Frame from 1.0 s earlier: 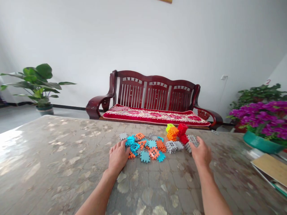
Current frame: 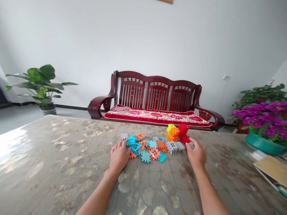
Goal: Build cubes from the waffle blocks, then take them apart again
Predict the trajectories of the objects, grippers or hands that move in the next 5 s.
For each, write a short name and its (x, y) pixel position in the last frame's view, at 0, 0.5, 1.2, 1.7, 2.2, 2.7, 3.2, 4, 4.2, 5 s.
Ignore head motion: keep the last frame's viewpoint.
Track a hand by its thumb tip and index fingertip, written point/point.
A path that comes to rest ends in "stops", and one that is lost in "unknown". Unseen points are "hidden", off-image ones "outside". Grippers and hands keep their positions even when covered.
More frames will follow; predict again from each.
gray waffle block with cutouts: (153, 137) (153, 137) (152, 135) (152, 139) (152, 146) (150, 147) (191, 141) (194, 145) stops
right hand: (188, 143)/(190, 139) (155, 139)/(154, 132) (153, 139)/(153, 132) (157, 140)/(151, 139) (157, 150)/(155, 141) (154, 151)/(153, 140) (189, 142)/(195, 136) (193, 148)/(201, 143) (192, 143)/(200, 136) (155, 152)/(156, 142)

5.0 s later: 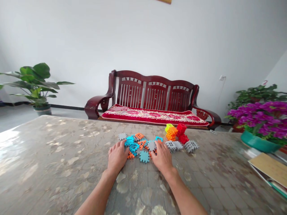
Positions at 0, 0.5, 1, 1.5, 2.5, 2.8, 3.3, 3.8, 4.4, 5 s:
gray square waffle block: (152, 145) (151, 144) (191, 138) (192, 144) stops
gray square waffle block: hidden hidden hidden hidden hidden hidden (139, 153) (139, 152) (139, 149) (148, 141)
right hand: (154, 151)/(154, 142) (155, 148)/(155, 140) (192, 141)/(199, 137) (194, 145)/(202, 141) (197, 145)/(198, 140) (175, 142)/(173, 139) (145, 161)/(141, 155) (135, 155)/(140, 149) (140, 153)/(141, 143) (150, 145)/(153, 133)

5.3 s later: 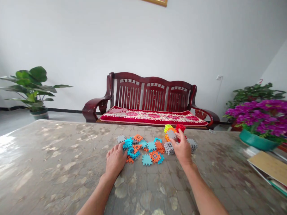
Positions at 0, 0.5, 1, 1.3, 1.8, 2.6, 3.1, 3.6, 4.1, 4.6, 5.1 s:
gray square waffle block: (172, 135) (192, 140) (192, 143) stops
left hand: (125, 151)/(124, 143) (125, 150)/(124, 143) (125, 151)/(124, 143) (124, 149)/(125, 142) (134, 157)/(135, 147) (123, 153)/(132, 149) (125, 157)/(134, 154) (123, 150)/(128, 146) (113, 147)/(116, 139) (109, 142)/(116, 134) (114, 141)/(121, 134)
right hand: (172, 138)/(178, 129) (193, 141)/(204, 136) (181, 142)/(179, 136) (152, 158)/(146, 151) (153, 156)/(149, 151) (153, 154)/(152, 148) (149, 158)/(146, 150) (150, 155)/(147, 150) (153, 152)/(149, 150) stops

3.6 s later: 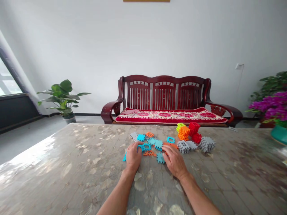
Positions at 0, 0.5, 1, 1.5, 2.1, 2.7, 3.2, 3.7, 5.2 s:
gray square waffle block: (134, 136) (134, 136) (134, 136) (134, 137) (134, 140) (137, 139) (139, 140) (142, 140) (154, 147)
left hand: (138, 149)/(143, 145) (129, 145)/(131, 138) (125, 142)/(130, 133) (129, 141)/(135, 134) (129, 144)/(131, 137) (138, 144)/(137, 137) unknown
right hand: (164, 154)/(161, 149) (166, 151)/(162, 149) (166, 150)/(162, 149) (166, 151)/(162, 150) (166, 151)/(162, 150) (166, 151)/(162, 151) (167, 152)/(162, 151) (167, 151)/(162, 151) (162, 152)/(162, 143)

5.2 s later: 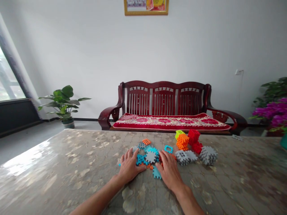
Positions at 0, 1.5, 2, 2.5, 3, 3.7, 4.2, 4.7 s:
gray square waffle block: (151, 157) (151, 157) (151, 157) (151, 157) (151, 157) (153, 154) (189, 145) (197, 154)
left hand: (144, 167)/(138, 150) (132, 156)/(130, 151) (134, 156)/(132, 149) (134, 155)/(133, 149) (135, 156)/(133, 149) stops
right hand: (159, 163)/(159, 152) (160, 163)/(161, 153) (160, 161)/(162, 151) (158, 153)/(160, 147) (153, 159)/(153, 149) (153, 159)/(154, 147) (187, 148)/(193, 141) (195, 156)/(201, 150)

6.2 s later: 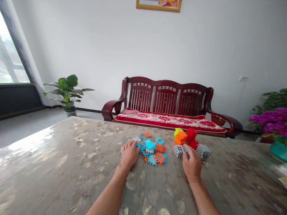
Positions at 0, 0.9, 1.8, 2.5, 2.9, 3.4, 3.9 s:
gray square waffle block: hidden hidden (152, 147) (190, 147) (188, 148) stops
bright blue square waffle block: (150, 145) (150, 145) (143, 147) (143, 147) (142, 147) (142, 148) (136, 142)
left hand: (138, 147)/(137, 142) (142, 148)/(142, 142) (143, 149)/(142, 143) (142, 149)/(142, 143) (142, 149)/(142, 142) (145, 151)/(141, 143) (138, 144)/(133, 140)
right hand: (185, 152)/(184, 146) (153, 152)/(151, 140) (157, 152)/(154, 141) (193, 150)/(199, 143) (192, 153)/(195, 145) (176, 151)/(171, 146) (167, 156)/(161, 151)

